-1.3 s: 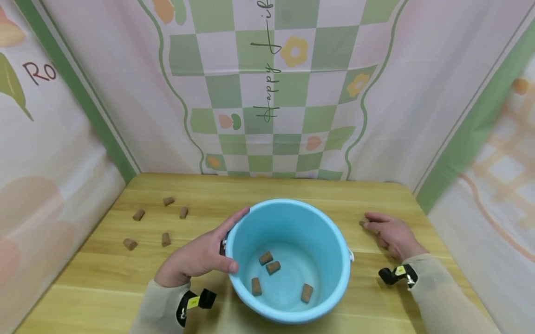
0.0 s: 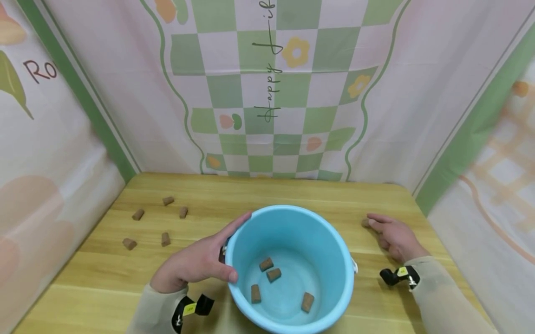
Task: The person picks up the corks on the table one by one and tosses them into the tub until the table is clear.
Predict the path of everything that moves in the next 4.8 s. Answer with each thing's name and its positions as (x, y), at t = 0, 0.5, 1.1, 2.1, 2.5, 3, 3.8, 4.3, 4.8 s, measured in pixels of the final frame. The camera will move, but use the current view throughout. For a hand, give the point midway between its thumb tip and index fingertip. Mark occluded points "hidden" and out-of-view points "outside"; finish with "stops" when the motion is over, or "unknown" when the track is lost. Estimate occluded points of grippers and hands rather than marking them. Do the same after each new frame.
brown cork: (366, 223) (374, 219) (383, 208) (359, 202) (351, 215) (339, 233) (334, 235) (287, 263) (287, 263)
right hand: (380, 217) (386, 216) (395, 207) (374, 200) (365, 211) (352, 228) (348, 231) (360, 221) (358, 222)

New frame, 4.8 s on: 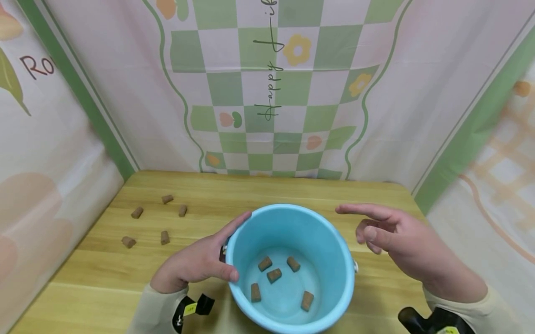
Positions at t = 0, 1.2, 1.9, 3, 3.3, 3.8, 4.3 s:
right hand: (359, 221) (349, 252) (347, 258) stops

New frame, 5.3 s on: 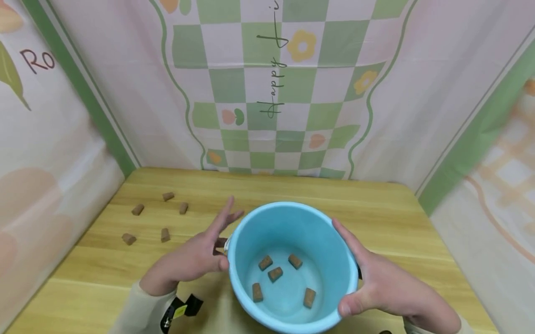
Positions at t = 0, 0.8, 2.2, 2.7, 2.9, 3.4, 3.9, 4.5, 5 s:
left hand: (242, 225) (216, 195) (159, 183) (142, 193) (139, 201) (142, 208) (141, 213) (143, 231) (146, 234)

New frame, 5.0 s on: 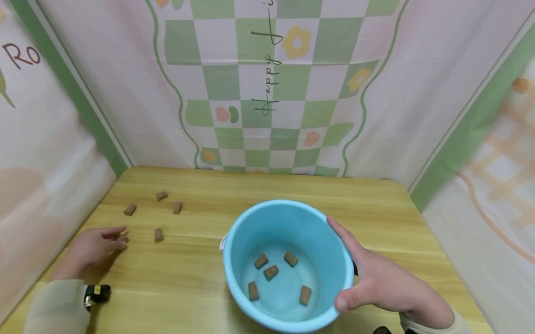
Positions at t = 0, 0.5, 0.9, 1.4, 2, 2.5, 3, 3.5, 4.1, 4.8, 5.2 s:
brown cork: (123, 240) (125, 237) (126, 236) (124, 236) (124, 236) (126, 233) (126, 226) (127, 223) (133, 217) (154, 210) (163, 207)
left hand: (139, 235) (141, 233) (141, 234) (138, 233) (137, 230) (139, 227) (139, 222) (142, 219) (148, 214) (169, 205) (178, 203)

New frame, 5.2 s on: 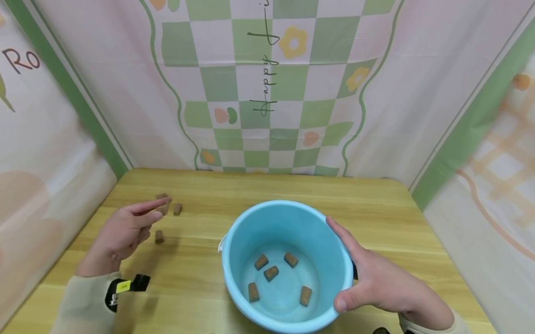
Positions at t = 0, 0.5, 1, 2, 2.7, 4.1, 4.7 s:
brown cork: (162, 209) (174, 209) (195, 210) (229, 224) (238, 225) (260, 269) (260, 269)
left hand: (178, 205) (188, 204) (212, 206) (246, 220) (254, 222) (249, 219) (235, 209)

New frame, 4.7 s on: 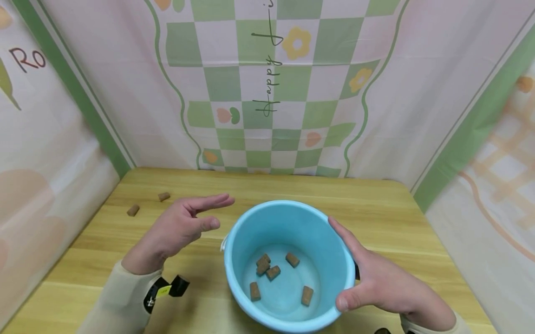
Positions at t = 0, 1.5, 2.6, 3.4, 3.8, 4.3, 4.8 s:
left hand: (238, 209) (177, 175) (125, 191) (137, 209) (141, 208) (145, 207) (150, 207)

